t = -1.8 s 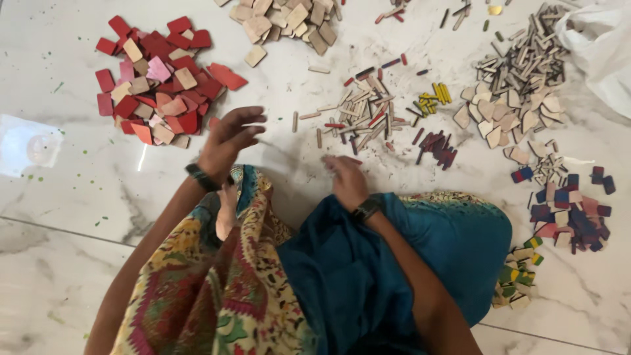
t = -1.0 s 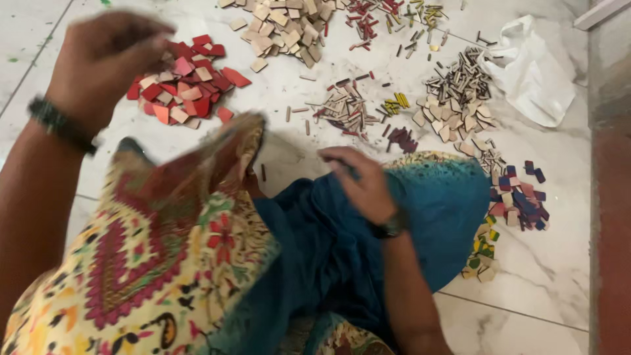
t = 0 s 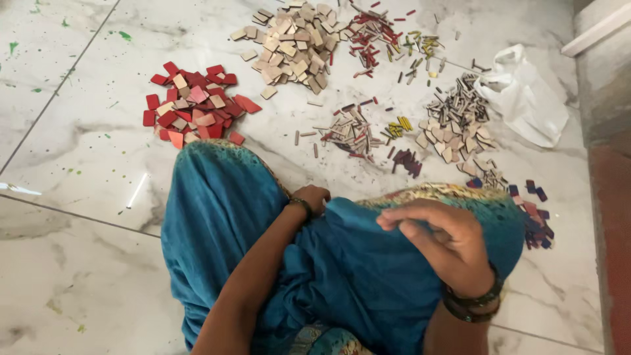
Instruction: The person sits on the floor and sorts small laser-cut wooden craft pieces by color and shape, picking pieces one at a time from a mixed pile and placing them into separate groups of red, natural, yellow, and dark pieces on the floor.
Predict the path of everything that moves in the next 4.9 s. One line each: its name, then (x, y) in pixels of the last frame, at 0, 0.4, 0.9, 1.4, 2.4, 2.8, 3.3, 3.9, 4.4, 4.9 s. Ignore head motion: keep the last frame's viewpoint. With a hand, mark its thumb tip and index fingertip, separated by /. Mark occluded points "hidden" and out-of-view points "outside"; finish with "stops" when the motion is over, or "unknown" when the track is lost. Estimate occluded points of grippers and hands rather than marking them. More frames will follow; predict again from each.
left hand: (328, 206)/(327, 201) (338, 216)/(341, 208) (318, 200)/(320, 190) (323, 154)/(323, 136) (341, 159)/(343, 157) (344, 155)/(339, 157) (223, 118)/(220, 114) (101, 167)/(100, 164) (196, 107)/(193, 108) (332, 154)/(336, 139)
right hand: (405, 224)/(390, 214) (415, 184)/(404, 175) (384, 138)/(380, 133) (352, 182)/(356, 175) (344, 161)/(342, 152) (343, 164)/(345, 152) (358, 165)/(357, 159) (293, 132)/(290, 127) (335, 127)/(332, 123) (352, 155)/(348, 147)

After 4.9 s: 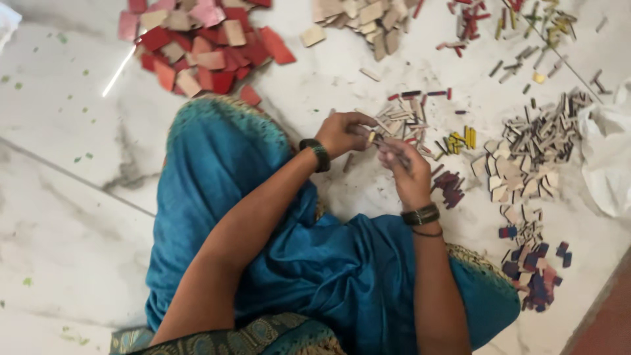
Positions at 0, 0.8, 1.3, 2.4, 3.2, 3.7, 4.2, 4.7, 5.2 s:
short yellow wooden stick: (372, 137) (384, 143) hidden hidden hidden hidden hidden hidden hidden
red wooden stick: hidden hidden hidden (349, 140) (351, 127) (352, 118) (358, 130) stops
red wooden stick: hidden hidden hidden (406, 142) (406, 142) (406, 142) (406, 142) (406, 142) (380, 144)
left hand: (365, 142)/(377, 123) (365, 145)/(374, 128) (357, 141)/(361, 130) (334, 125)/(336, 120) (342, 121)/(345, 120) (349, 122)/(354, 121) (355, 136)/(357, 134) (358, 137)/(356, 134) (359, 141)/(369, 121)
right hand: (389, 155)/(387, 141) (386, 152)/(384, 136) (425, 139)/(422, 129) (365, 152)/(366, 148) (371, 151)/(370, 140) (361, 148)/(364, 149) (361, 143)/(365, 138) (411, 144)/(409, 137) (379, 156)/(386, 153)

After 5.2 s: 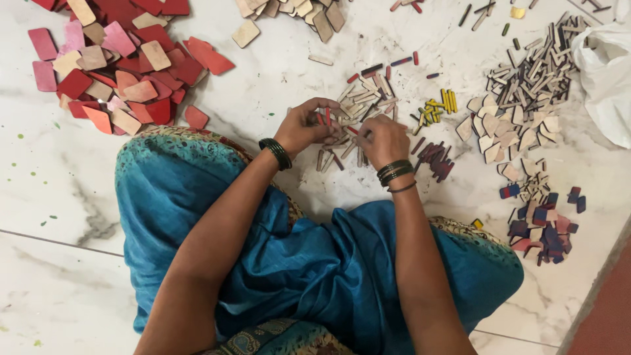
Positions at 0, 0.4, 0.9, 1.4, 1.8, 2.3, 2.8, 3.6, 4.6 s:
red wooden stick: (327, 117) (326, 123) (330, 119) (335, 116) (345, 125) hidden hidden hidden hidden
red wooden stick: (352, 130) (322, 127) (327, 121) (332, 116) (342, 126) hidden hidden hidden hidden
left hand: (331, 130)/(338, 106) (321, 104)/(333, 107) (333, 121)/(336, 110) (334, 122)/(341, 108) (322, 99)/(334, 100) (319, 140)/(324, 137) (314, 130)/(311, 127) (321, 116)/(321, 114) (341, 165)/(342, 149)
right hand: (357, 140)/(364, 136) (352, 137)/(359, 132) (328, 137)/(332, 118) (336, 133)/(336, 115) (342, 135)/(342, 126) (345, 145)/(345, 138) (336, 158)/(343, 155) (359, 129)/(352, 104) (366, 161)/(363, 144)

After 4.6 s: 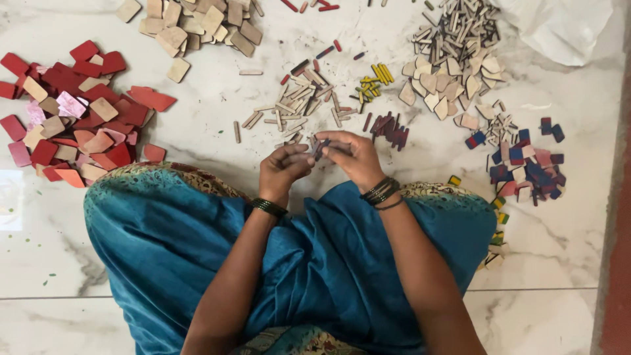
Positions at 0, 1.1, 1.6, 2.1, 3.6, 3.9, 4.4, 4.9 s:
dark purple wooden stick: (321, 147) (391, 132) (387, 131) hidden hidden hidden hidden hidden
left hand: (306, 162)/(304, 148) (309, 159)/(303, 144) (306, 158)/(303, 150) (308, 156)/(307, 145) (308, 141)/(311, 122) (307, 138)/(309, 121) (299, 133)/(300, 119) (316, 137)/(317, 122)
right hand: (325, 151)/(318, 136) (387, 134)/(387, 134) (386, 135)/(389, 129) (321, 153)/(327, 148) (320, 140)/(322, 129) (320, 138)/(324, 127) (327, 140)/(331, 131) (321, 137)/(323, 124)

